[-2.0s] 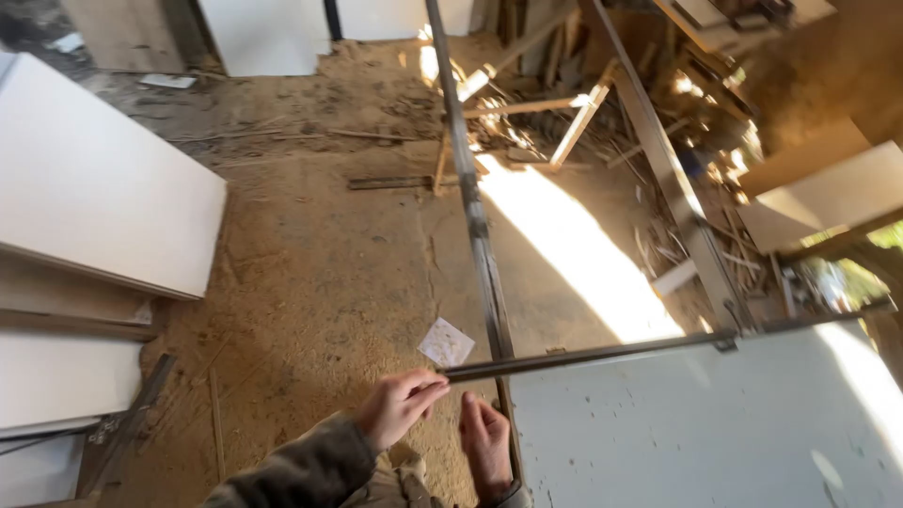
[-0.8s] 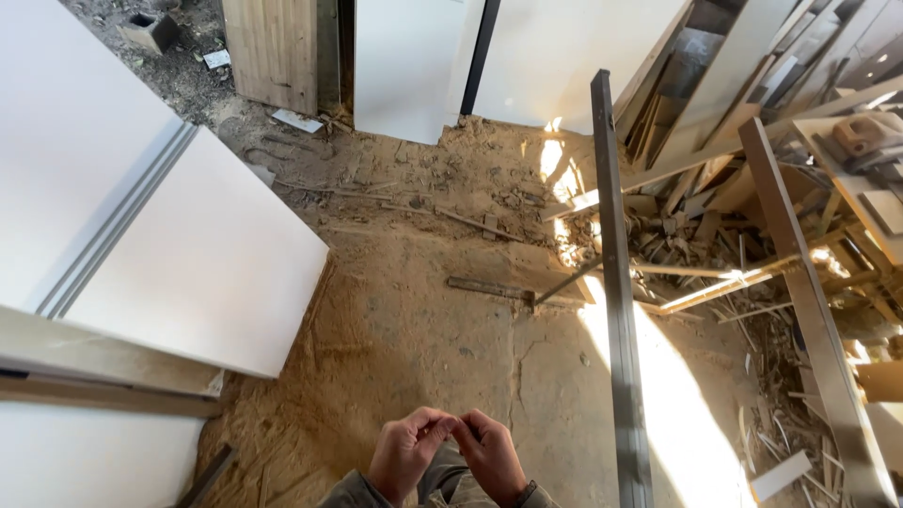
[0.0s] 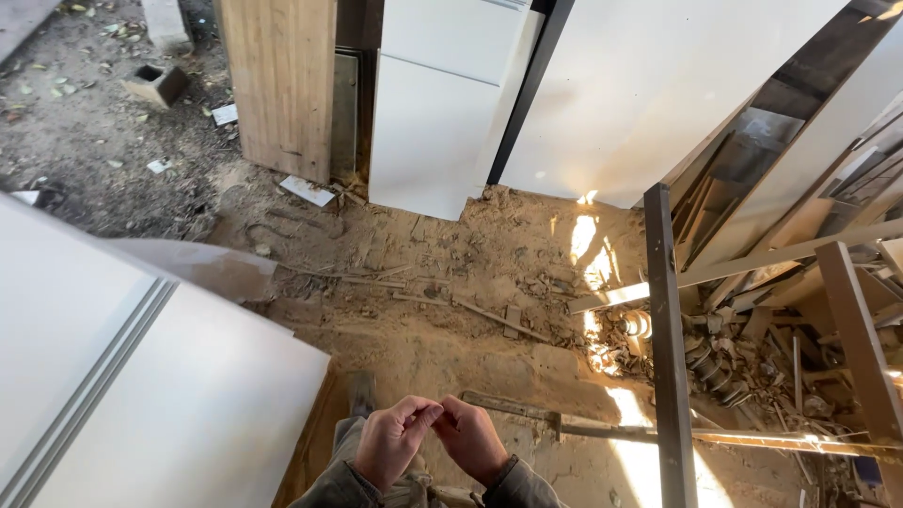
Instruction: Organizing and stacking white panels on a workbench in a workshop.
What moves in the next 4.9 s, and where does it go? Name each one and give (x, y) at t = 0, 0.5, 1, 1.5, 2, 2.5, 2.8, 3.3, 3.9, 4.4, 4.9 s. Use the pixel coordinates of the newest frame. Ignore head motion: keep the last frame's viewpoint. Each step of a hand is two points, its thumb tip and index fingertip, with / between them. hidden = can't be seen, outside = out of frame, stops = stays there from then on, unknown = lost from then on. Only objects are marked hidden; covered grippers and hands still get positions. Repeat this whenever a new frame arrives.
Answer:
short white panel: (430, 138) (430, 138) (430, 138) (430, 138) (430, 138) (430, 138) (430, 138) (426, 150) (423, 170) (414, 203) (421, 182)
left hand: (436, 411)/(433, 408) (411, 220)/(412, 224) (431, 133)/(431, 139) (461, 97)/(458, 103) (459, 21)/(457, 11) (447, 21)/outside (441, 12)/outside (439, 10)/outside (382, 94)/(379, 92) (368, 136)/(372, 130) (387, 91)/(394, 84)
right hand: (430, 416)/(438, 419) (410, 238)/(419, 241) (432, 152)/(435, 153) (462, 111)/(466, 116) (461, 86)/(464, 89) (449, 100)/(450, 107) (458, 88)/(464, 74) (462, 89)/(463, 73) (469, 103)/(473, 93) (485, 148)/(489, 141) (507, 137)/(514, 130)

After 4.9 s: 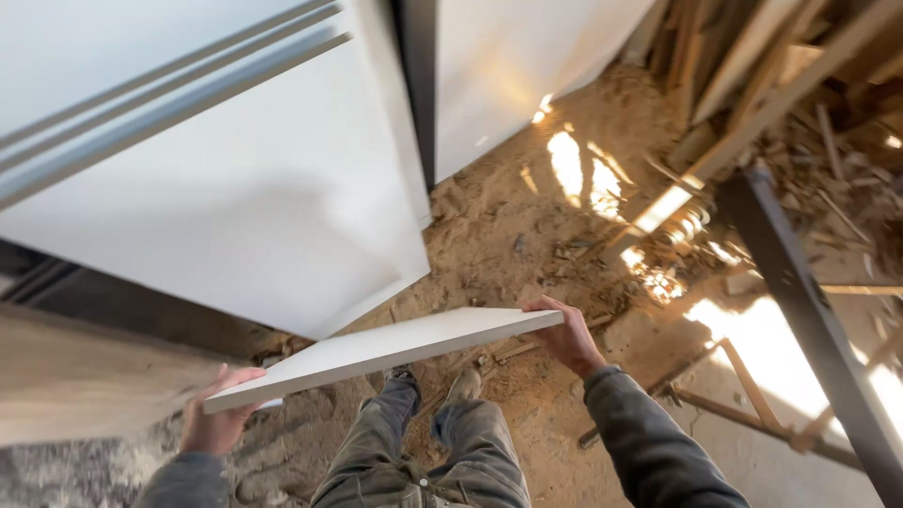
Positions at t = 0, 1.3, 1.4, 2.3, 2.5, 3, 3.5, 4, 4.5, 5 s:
short white panel: (388, 347) outside outside outside outside outside outside outside outside outside
right hand: (524, 333)/(525, 310) outside outside outside outside outside outside outside outside outside

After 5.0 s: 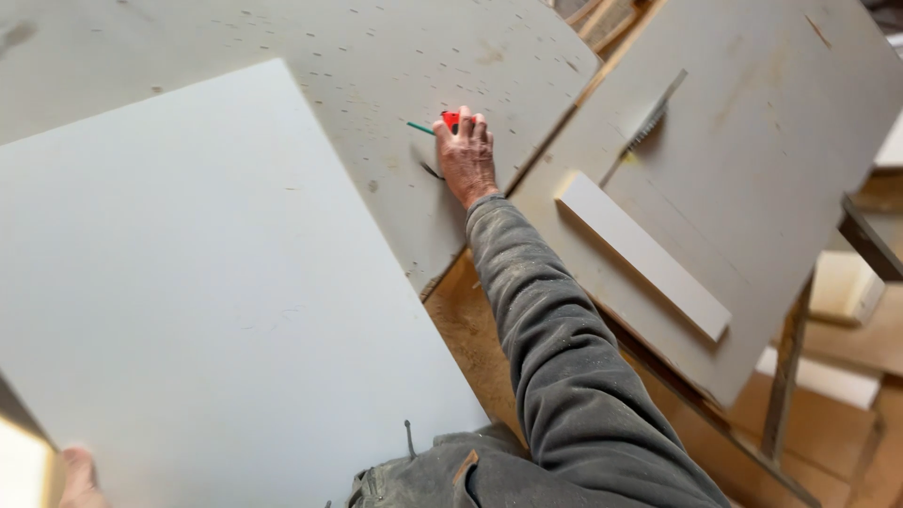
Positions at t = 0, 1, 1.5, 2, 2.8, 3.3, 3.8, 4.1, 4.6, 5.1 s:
short white panel: (212, 310) (231, 309) (292, 251) (306, 127) outside outside outside hidden hidden hidden
red tape measure: (456, 123) (682, 260) (675, 273) (675, 273) (675, 273) (675, 273) hidden hidden hidden hidden
green pencil: (422, 128) (568, 222) (629, 262) (629, 262) (629, 262) (629, 262) hidden hidden hidden hidden
narrow white wood strip: (643, 254) (686, 230) (691, 240) (691, 240) (691, 240) (691, 240) hidden hidden hidden hidden
left hand: (70, 434)/(92, 442) (91, 434)/(117, 443) (135, 311)/(163, 318) (152, 200)/(170, 192) (95, 173)/(83, 156) (297, 382)/(300, 360) outside outside outside outside
right hand: (449, 141)/(440, 121) (628, 248)/(648, 226) (509, 331)/(489, 348) (513, 237)/(490, 259) (422, 127)/(407, 138) (337, 361)/(333, 367) outside outside outside outside

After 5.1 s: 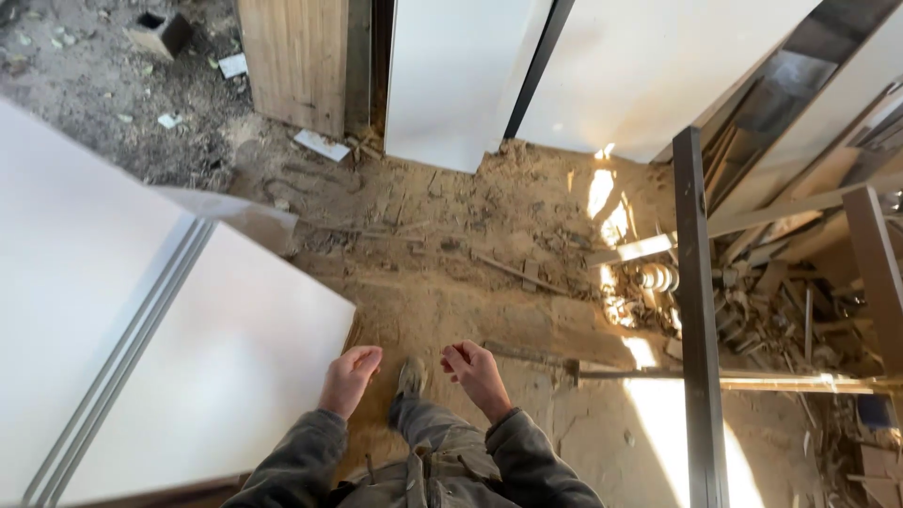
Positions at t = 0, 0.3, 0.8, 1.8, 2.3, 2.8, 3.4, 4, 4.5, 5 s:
long white panel: (451, 73) (451, 73) (451, 73) outside outside (447, 2) outside outside (733, 114) (755, 398)
left hand: (378, 353)/(381, 354) (375, 244)/(376, 249) (414, 75)/(415, 84) outside outside outside outside unknown
right hand: (448, 347)/(445, 354) (448, 227)/(446, 239) (478, 87)/(473, 98) outside/(516, 6) outside (515, 19)/(519, 22) outside outside (804, 256)/(754, 277) outside/(638, 493)

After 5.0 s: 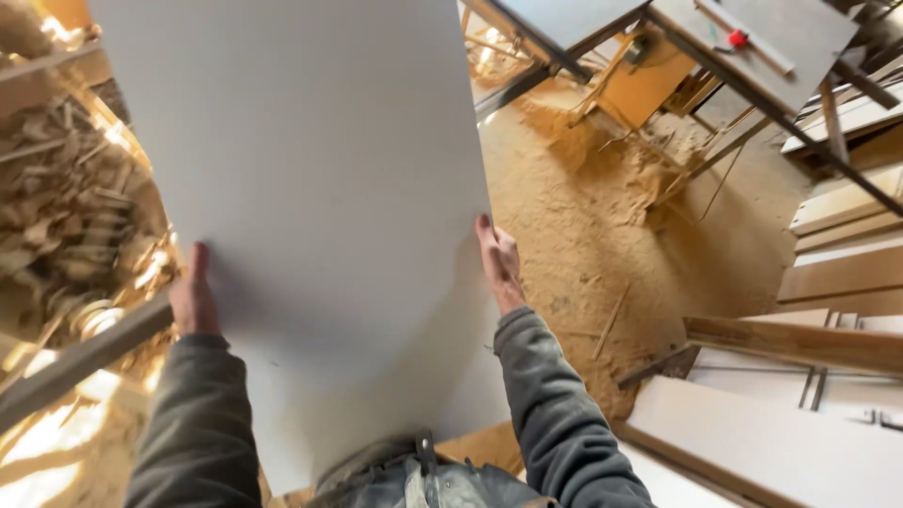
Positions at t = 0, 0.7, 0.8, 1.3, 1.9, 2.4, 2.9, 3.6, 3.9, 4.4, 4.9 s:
long white panel: (325, 212) (563, 70) (591, 61) (656, 9) outside outside outside outside outside outside outside
left hand: (199, 249)/(209, 273) (442, 81)/(427, 103) (470, 71)/(456, 97) (541, 36)/(522, 62) outside/(542, 29) outside/(540, 25) (541, 15)/(535, 42) outside outside (584, 56)/(564, 50) (589, 103)/(576, 108)
right hand: (484, 220)/(480, 244) (635, 148)/(621, 168) (652, 137)/(636, 158) (694, 76)/(679, 99) (681, 21)/(671, 44) (660, 7)/(653, 28) (657, 4)/(646, 25) outside outside outside/(604, 1) (560, 47)/(557, 58)

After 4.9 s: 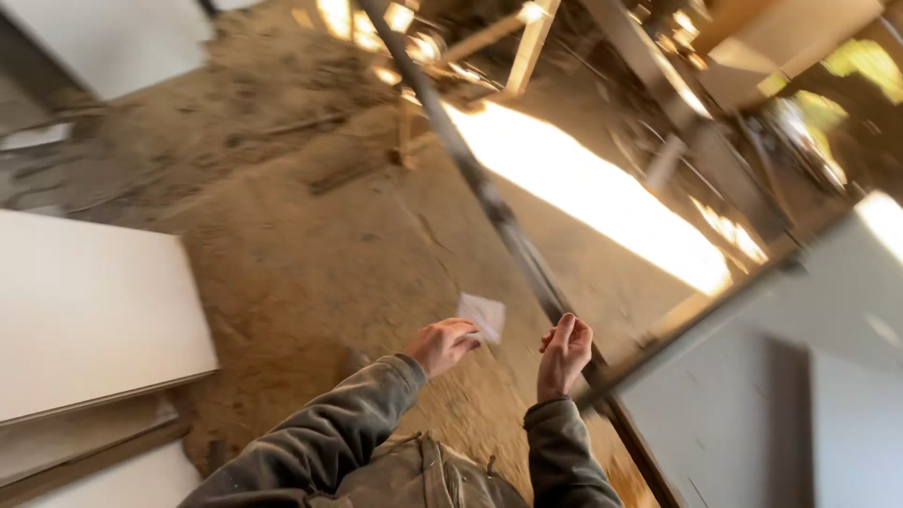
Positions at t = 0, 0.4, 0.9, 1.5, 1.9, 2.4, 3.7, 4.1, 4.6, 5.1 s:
short white panel: (134, 40) (134, 40) (134, 40) (134, 40) (134, 40) outside outside outside outside outside
left hand: (475, 349)/(474, 334) (175, 215)/(179, 215) (32, 87)/(43, 102) outside outside outside outside outside outside outside
right hand: (569, 318)/(560, 323) (315, 191)/(312, 202) (147, 40)/(148, 51) outside outside outside outside outside outside outside

